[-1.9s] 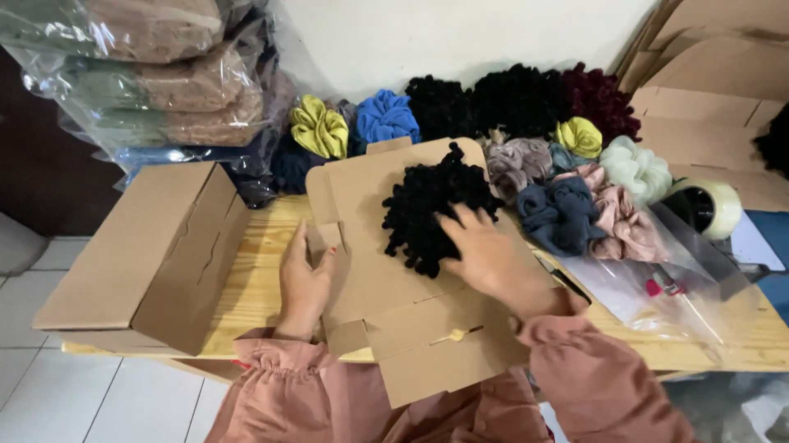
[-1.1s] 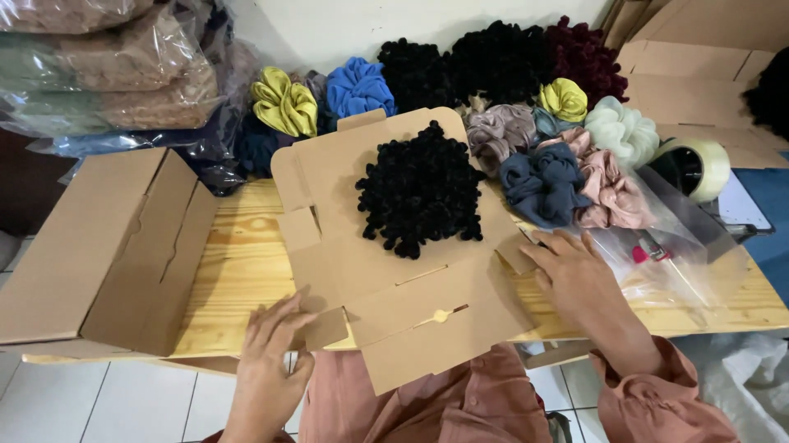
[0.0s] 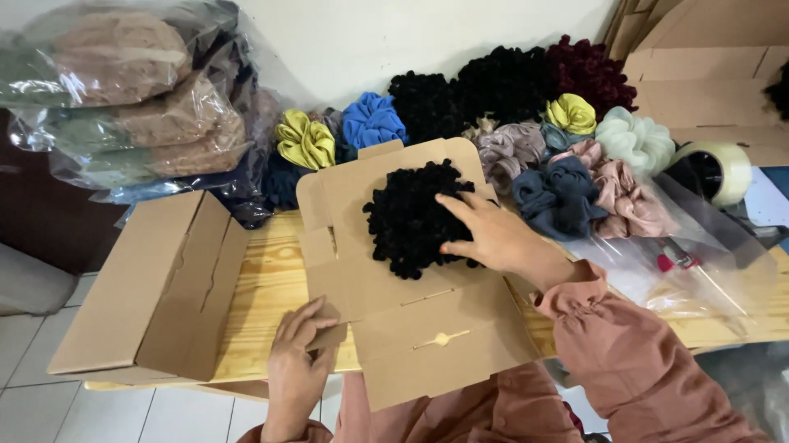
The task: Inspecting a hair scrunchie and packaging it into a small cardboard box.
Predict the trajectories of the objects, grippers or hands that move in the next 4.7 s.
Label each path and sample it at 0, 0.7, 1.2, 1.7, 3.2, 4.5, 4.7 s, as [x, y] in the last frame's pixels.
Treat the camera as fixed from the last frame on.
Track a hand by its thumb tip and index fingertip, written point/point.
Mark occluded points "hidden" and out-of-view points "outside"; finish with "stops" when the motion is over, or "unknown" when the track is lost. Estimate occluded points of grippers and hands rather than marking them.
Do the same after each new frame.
black pom-pom scrunchie: [420, 218] [414, 228] [419, 229] [419, 229] [419, 229] [404, 197] [409, 202]
small cardboard mailer box: [411, 283] [410, 283] [414, 283] [414, 288] [427, 284] [417, 263] [417, 264]
left hand: [327, 346]/[336, 322] [324, 347]/[335, 322] [325, 347]/[335, 322] [324, 349]/[335, 323] [353, 317]/[380, 292] [363, 310]/[375, 294] [363, 311]/[375, 291]
right hand: [441, 247]/[436, 194] [440, 266]/[436, 234] [496, 260]/[490, 229] [562, 306]/[545, 279] [496, 273]/[471, 261] [454, 247]/[440, 239] [499, 231]/[477, 223]

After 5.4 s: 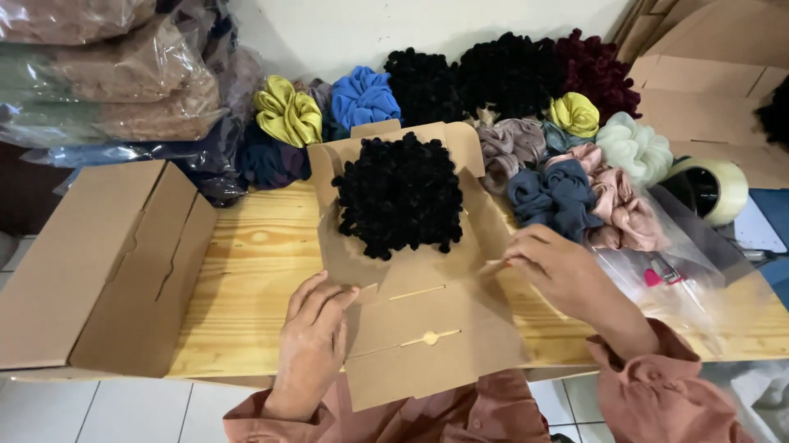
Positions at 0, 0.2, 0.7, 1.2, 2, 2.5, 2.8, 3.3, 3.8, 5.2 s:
black pom-pom scrunchie: [398, 196] [398, 196] [398, 196] [398, 196] [398, 196] [398, 196] [398, 196] [398, 196] [398, 196] [431, 283]
small cardboard mailer box: [411, 267] [412, 267] [408, 269] [410, 269] [405, 260] [407, 236] [409, 236] [406, 241] [404, 257] [447, 261]
left hand: [339, 312]/[354, 292] [337, 311]/[356, 294] [336, 346]/[351, 302] [368, 433]/[355, 353] [350, 341]/[343, 330] [345, 292]/[326, 258] [351, 291]/[350, 269] [370, 308]/[350, 306] [374, 314]/[339, 330] [407, 345]/[396, 256]
right hand: [513, 260]/[509, 261] [493, 265]/[492, 268] [492, 305]/[479, 263] [504, 379]/[474, 269] [498, 304]/[486, 277] [486, 255]/[495, 257] [483, 255]/[482, 208] [473, 281]/[479, 265] [479, 291]/[480, 285] [431, 311]/[436, 289]

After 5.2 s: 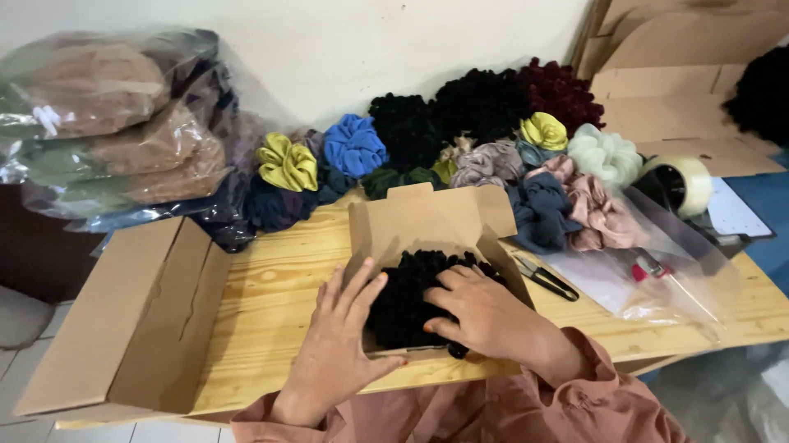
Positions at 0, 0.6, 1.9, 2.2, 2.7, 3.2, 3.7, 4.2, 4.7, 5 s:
black pom-pom scrunchie: [422, 299] [448, 309] [439, 317] [429, 315] [418, 321] [433, 320] [440, 322] [455, 322] [450, 308] [446, 296]
small cardboard mailer box: [434, 277] [444, 282] [432, 294] [430, 294] [425, 298] [428, 298] [430, 297] [439, 297] [428, 281] [421, 284]
left hand: [405, 359]/[385, 276] [430, 371]/[421, 305] [436, 336]/[427, 305] [414, 322]/[394, 260] [408, 358]/[382, 281] [439, 370]/[426, 279] [437, 355]/[436, 281] [432, 354]/[435, 295] [430, 341]/[423, 287] [425, 331]/[412, 278]
right hand: [425, 325]/[428, 305] [501, 274]/[509, 239] [445, 353]/[453, 305] [451, 349]/[462, 310] [456, 344]/[457, 309] [450, 343]/[448, 310] [451, 341]/[445, 310] [495, 243]/[504, 225] [507, 226]/[512, 184] [500, 255]/[487, 198]

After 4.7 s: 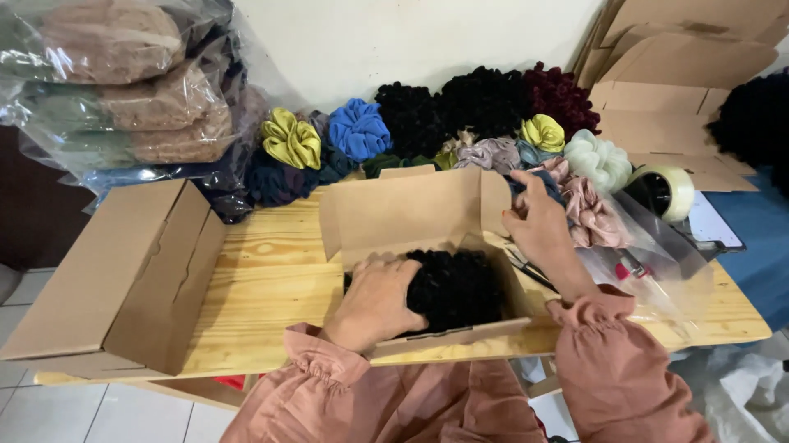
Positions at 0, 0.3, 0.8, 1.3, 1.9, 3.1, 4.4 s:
black pom-pom scrunchie: [446, 290] [443, 279] [443, 280] [449, 294] [419, 322] [371, 302] [371, 302]
small cardboard mailer box: [425, 265] [420, 265] [421, 274] [423, 281] [409, 285] [420, 284] [436, 267]
left hand: [425, 321]/[421, 269] [421, 311]/[410, 261] [421, 312]/[411, 262] [431, 311]/[408, 284] [429, 346]/[448, 299] [357, 342]/[346, 318] [352, 318]/[341, 294]
right hand: [505, 217]/[512, 177] [498, 242]/[491, 186] [501, 243]/[506, 202] [510, 267]/[498, 246] [505, 289]/[498, 264] [357, 254]/[321, 266] [344, 273]/[324, 260]

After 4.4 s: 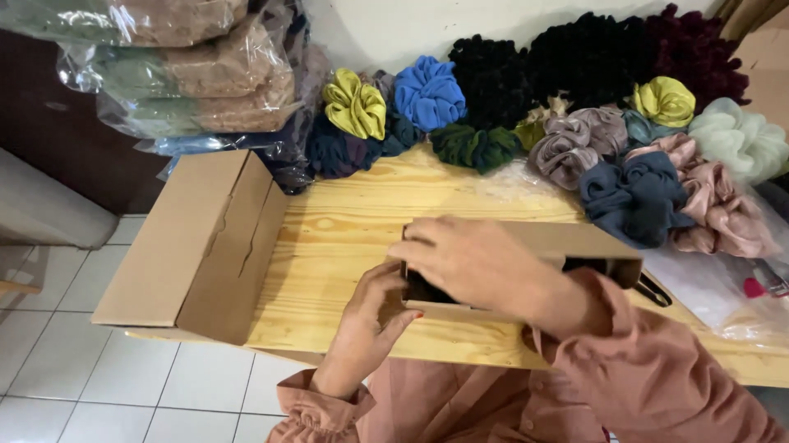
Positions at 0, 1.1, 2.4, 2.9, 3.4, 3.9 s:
left hand: [416, 312]/[405, 285] [444, 300]/[421, 246] [447, 297]/[424, 249] [432, 294]/[425, 259] [437, 291]/[425, 242] [448, 283]/[423, 223]
right hand: [412, 267]/[391, 249] [535, 308]/[512, 288] [524, 312]/[511, 299] [559, 319]/[547, 300] [567, 319]/[550, 265] [556, 291]/[549, 238]

